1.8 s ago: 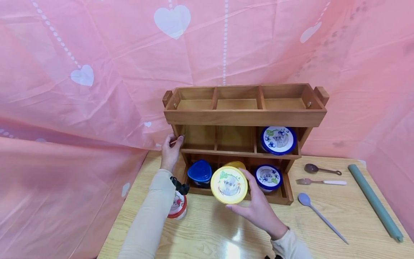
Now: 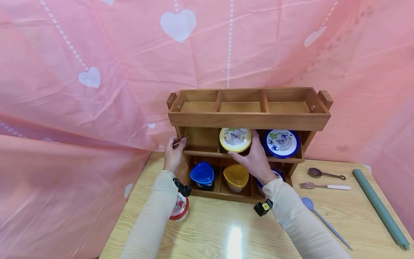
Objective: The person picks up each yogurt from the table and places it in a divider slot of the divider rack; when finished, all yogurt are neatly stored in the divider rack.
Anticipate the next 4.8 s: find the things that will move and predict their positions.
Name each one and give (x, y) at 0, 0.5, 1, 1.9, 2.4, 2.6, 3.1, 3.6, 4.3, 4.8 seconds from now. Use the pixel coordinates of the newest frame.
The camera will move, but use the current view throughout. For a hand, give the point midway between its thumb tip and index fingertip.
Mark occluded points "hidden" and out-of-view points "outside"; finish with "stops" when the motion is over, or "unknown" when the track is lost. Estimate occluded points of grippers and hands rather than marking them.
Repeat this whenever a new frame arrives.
right hand: (245, 138) (244, 140) (246, 140) (240, 173) (221, 201) (218, 206) (213, 208) (204, 205) (192, 203) (185, 204)

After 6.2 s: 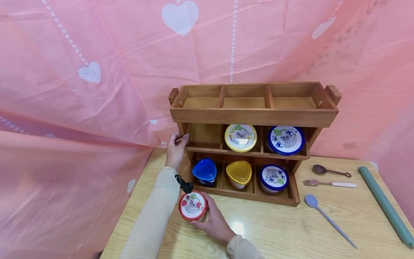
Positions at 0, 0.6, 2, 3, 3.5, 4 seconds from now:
yogurt cup with round red lid: (193, 206) (210, 207) (207, 156) (200, 132) (199, 133) (199, 135)
right hand: (202, 206) (220, 207) (218, 158) (209, 130) (208, 131) (209, 134)

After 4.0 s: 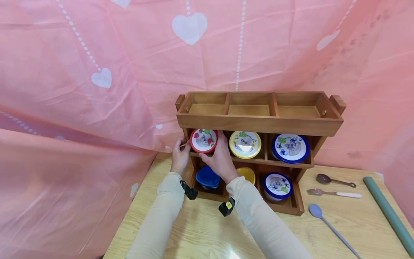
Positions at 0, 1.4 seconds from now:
right hand: (213, 139) (259, 193)

